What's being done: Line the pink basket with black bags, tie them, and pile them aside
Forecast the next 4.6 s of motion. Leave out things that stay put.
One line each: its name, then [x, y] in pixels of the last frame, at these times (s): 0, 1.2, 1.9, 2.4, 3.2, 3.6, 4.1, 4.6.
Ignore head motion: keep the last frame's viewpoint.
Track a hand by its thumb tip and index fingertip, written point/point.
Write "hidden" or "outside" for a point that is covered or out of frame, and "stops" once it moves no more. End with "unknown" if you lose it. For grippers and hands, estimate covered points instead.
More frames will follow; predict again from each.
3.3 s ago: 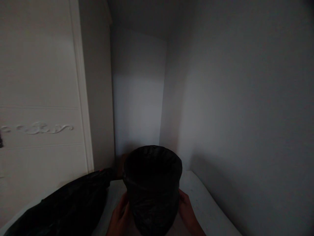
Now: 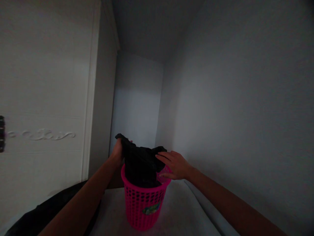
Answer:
black plastic bag: [142, 165] [144, 169] [149, 169] [148, 165] [140, 169] [141, 168] [143, 172] [144, 171]
left hand: [124, 136]/[129, 140] [125, 149]/[126, 151] [145, 175]/[145, 159] [143, 157]/[146, 156] [126, 147]/[128, 148] [136, 153]/[140, 149] unknown
right hand: [158, 176]/[154, 155] [165, 146]/[166, 148] [164, 151]/[163, 147] [160, 148]/[157, 143] [156, 142]/[156, 148] [146, 151]/[150, 148] [148, 144]/[147, 153] [143, 150]/[141, 154]

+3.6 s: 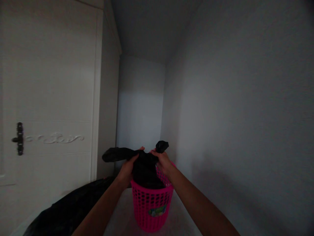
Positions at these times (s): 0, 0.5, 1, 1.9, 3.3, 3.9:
black plastic bag: [146, 168] [149, 172] [149, 172] [148, 174] [147, 173] [146, 178]
right hand: [150, 152]/[154, 149] [153, 145]/[151, 153] [147, 151]/[146, 155] [142, 151]/[140, 153] [163, 168]/[163, 174] [142, 180]/[143, 176]

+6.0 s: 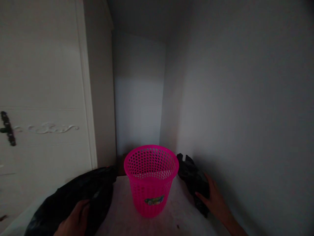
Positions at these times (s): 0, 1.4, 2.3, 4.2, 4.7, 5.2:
black plastic bag: [193, 184] [194, 192] stops
black plastic bag: hidden [128, 158] [146, 173] [147, 183] [143, 178] [143, 178]
pink perforated basket: [151, 182] [151, 182] [151, 182] [140, 209] hidden hidden
right hand: [199, 190]/[204, 173] [165, 119]/[164, 114] [180, 167]/[173, 160] [167, 176]/[163, 180] [164, 182]/[159, 183] [163, 185]/[160, 184]

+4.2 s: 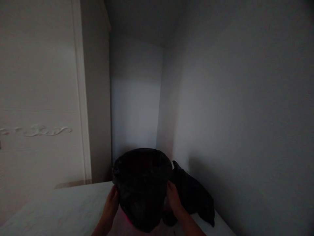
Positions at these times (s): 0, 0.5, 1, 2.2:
left hand: [123, 188]/[123, 185] [117, 194]/[118, 186] [122, 196]/[122, 190] [120, 195]/[121, 189]
right hand: [163, 179]/[159, 184] [160, 186]/[156, 186] stops

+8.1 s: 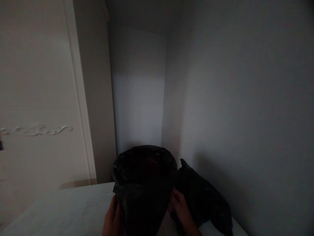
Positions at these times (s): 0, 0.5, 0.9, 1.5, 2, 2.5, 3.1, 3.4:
black plastic bag: [145, 187] [145, 187] [145, 187] [145, 185] [147, 179] [144, 179] [144, 168] [146, 167]
right hand: [170, 192]/[166, 189] [169, 192]/[166, 190] [170, 192]/[166, 190] [173, 190]/[171, 193] [185, 182]/[185, 167] [173, 177]/[174, 167] [170, 159]/[172, 163] [162, 177]/[166, 154]

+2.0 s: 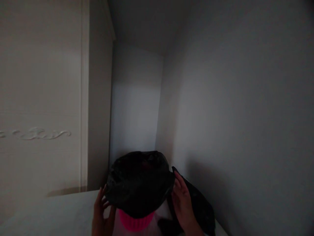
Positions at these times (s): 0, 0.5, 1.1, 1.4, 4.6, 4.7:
black plastic bag: [197, 206] [197, 206] [197, 206] [197, 206] hidden [192, 190]
black plastic bag: [140, 183] [138, 181] [139, 171] [140, 170] [36, 235] [36, 235]
left hand: [115, 200]/[101, 187] [121, 206]/[111, 190] [112, 184]/[113, 179] [117, 167]/[117, 170] [131, 203]/[134, 185] [133, 201]/[137, 183]
right hand: [173, 184]/[174, 172] [163, 179]/[164, 170] [161, 163]/[163, 167] [153, 179]/[159, 159] unknown

